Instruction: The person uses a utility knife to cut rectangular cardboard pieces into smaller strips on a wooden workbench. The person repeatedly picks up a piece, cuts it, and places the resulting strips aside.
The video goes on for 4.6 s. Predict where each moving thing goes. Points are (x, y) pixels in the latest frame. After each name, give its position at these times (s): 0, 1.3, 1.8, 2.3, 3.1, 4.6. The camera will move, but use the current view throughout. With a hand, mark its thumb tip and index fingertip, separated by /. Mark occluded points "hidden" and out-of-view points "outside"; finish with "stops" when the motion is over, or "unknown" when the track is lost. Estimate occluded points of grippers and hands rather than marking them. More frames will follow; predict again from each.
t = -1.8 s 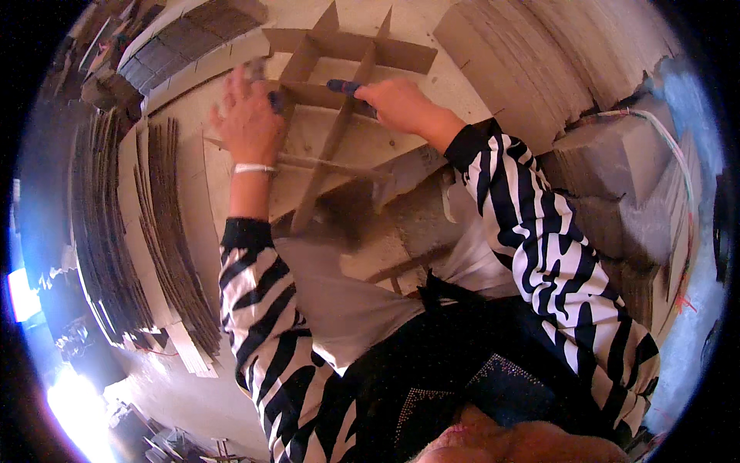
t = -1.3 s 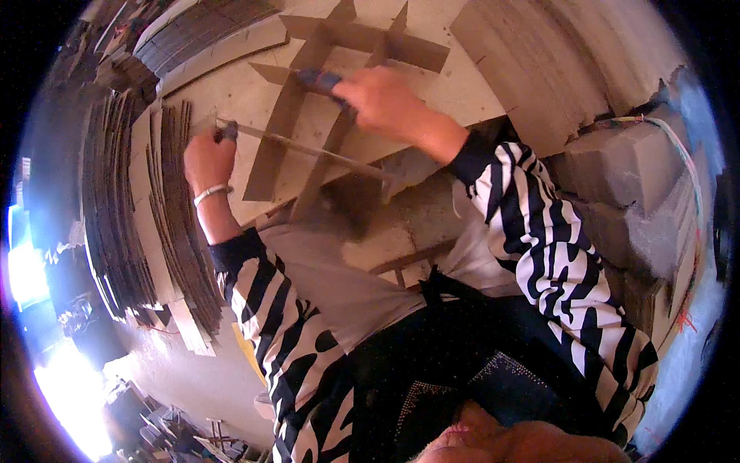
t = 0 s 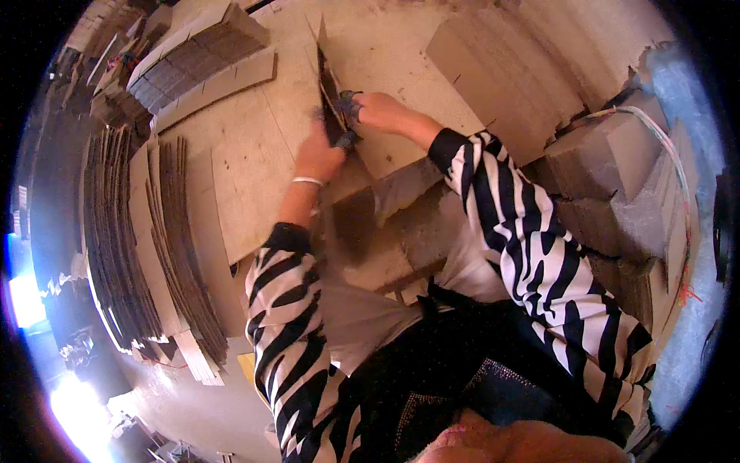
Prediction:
assembled cardboard divider grid: (333, 102) (100, 185) (164, 227) (151, 254) stops
short slotted cardboard strip: hidden hidden (487, 50) (318, 101) (271, 127) (394, 90)
long slotted cardboard strip: hidden (202, 241) (202, 241) (202, 241) (244, 222) (367, 176)
left hand: (336, 143)/(320, 123) (118, 258)/(110, 235) (170, 271)/(159, 260) (188, 236)/(174, 236) (258, 225)/(250, 216) (247, 123)/(267, 117)
right hand: (356, 114)/(352, 111) (465, 95)/(460, 81) (518, 96)/(525, 88) (378, 106)/(368, 96) (332, 142)/(324, 138) (304, 25)/(301, 17)

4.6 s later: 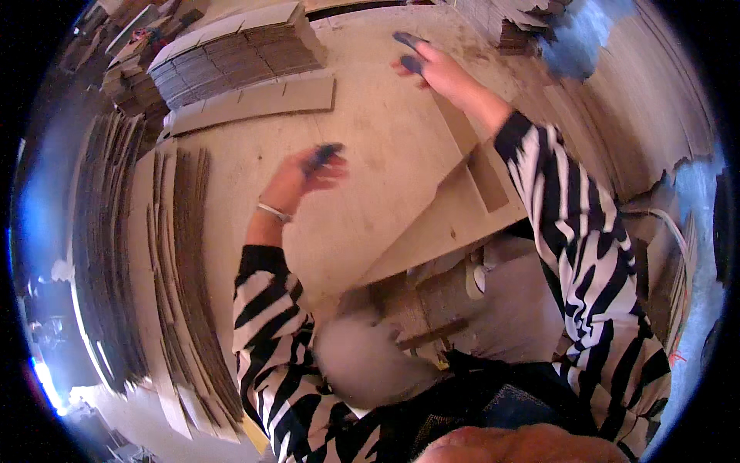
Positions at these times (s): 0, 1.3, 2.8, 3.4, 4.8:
bundle of long slotted cardboard strips: hidden (200, 107) (230, 154) (222, 163) (184, 160)
left hand: (318, 152)/(338, 150) (193, 165)/(194, 155) (239, 241)/(214, 226) (244, 236)/(232, 219) (257, 155)/(259, 149)
right hand: (404, 56)/(396, 45) (310, 52)/(311, 59) (289, 114)/(299, 115) (266, 129)/(272, 138) (320, 52)/(325, 39)

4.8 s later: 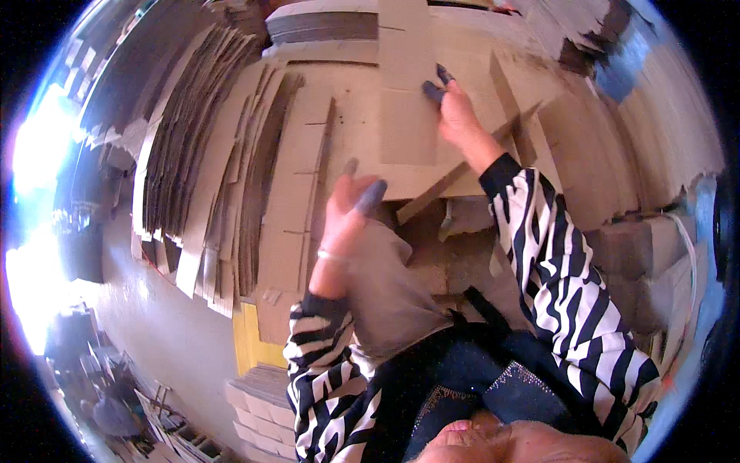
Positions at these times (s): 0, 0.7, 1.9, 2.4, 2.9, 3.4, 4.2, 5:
short slotted cardboard strip: (511, 113) (482, 105) (460, 102) (435, 103) (423, 99) (408, 121) (417, 123) (422, 125)
long slotted cardboard strip: (462, 168) (441, 157) (434, 145) (430, 153) (418, 148) (424, 161) (423, 164) (418, 167)
long slotted cardboard strip: hidden (293, 181) (328, 156) (323, 174) (343, 157) (354, 149) (364, 143) (376, 140)
left hand: (367, 186)/(365, 177) (268, 279)/(260, 267) (339, 182)/(338, 177) (354, 185)/(340, 167) (345, 169)/(340, 166) (339, 148)/(349, 140) (348, 138)/(351, 134) (374, 133)/(369, 129)
right hand: (427, 87)/(430, 72) (492, 135)/(494, 119) (480, 133)/(478, 120) (475, 144)/(467, 129) (470, 144)/(461, 130) (456, 150)/(443, 142) (463, 156)/(452, 147) (472, 150)/(461, 139)

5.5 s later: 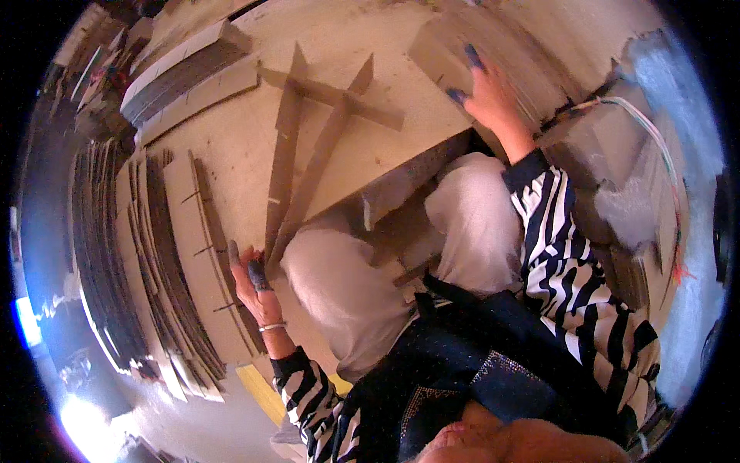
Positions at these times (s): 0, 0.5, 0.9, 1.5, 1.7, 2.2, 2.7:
short slotted cardboard strip: (331, 97) (314, 89) (335, 74) (316, 83) stops
long slotted cardboard strip: (323, 150) (323, 150) (308, 161) (291, 164) (300, 156) (305, 162) (313, 153)
long slotted cardboard strip: (283, 150) (261, 161) (270, 154) (246, 162) (252, 157) (256, 163) (256, 156)
short slotted cardboard strip: (453, 75) (350, 72) (269, 168) (238, 214) (246, 210) (257, 202) (272, 203)
left hand: (248, 262)/(232, 245) (243, 207)/(240, 197) (249, 193)/(245, 190) (238, 197)/(233, 189) (279, 214)/(275, 206) (240, 210)/(234, 206) (241, 213)/(237, 206)
right hand: (456, 95)/(456, 70) (436, 88)/(425, 77) (303, 139)/(297, 129) (300, 182)/(290, 177) (319, 186)/(302, 180) (331, 193)/(319, 189) (328, 183)/(317, 174)

